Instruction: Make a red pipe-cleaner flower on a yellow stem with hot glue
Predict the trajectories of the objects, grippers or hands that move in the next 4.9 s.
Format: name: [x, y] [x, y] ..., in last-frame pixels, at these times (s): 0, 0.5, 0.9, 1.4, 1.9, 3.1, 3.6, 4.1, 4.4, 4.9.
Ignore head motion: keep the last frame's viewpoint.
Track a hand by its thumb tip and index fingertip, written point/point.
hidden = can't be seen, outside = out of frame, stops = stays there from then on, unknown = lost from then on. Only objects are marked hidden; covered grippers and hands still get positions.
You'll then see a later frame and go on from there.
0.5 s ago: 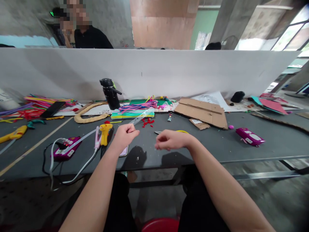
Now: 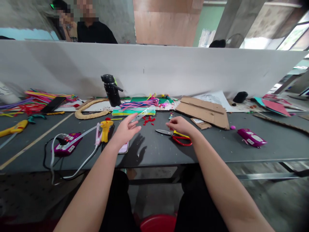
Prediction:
small red pipe-cleaner piece: hidden [146, 121] [144, 119] [151, 124] [152, 124] [151, 125] [149, 124] [147, 124] [148, 125] [151, 127]
left hand: [141, 125]/[138, 116] [136, 121]/[137, 118] [142, 123]/[143, 121] [153, 125]/[153, 126] [154, 126]/[154, 127] [152, 126]/[152, 128] [151, 125]/[150, 127] [149, 124]/[148, 128] [150, 125]/[149, 130] [153, 127]/[151, 132]
right hand: [166, 126]/[167, 129] [144, 125]/[144, 124] [144, 119]/[145, 122] [151, 122]/[154, 124] [152, 122]/[155, 124] [154, 122]/[156, 125] [153, 135]/[161, 141] [149, 144]/[154, 147] [154, 127]/[154, 125] [152, 127]/[153, 128]

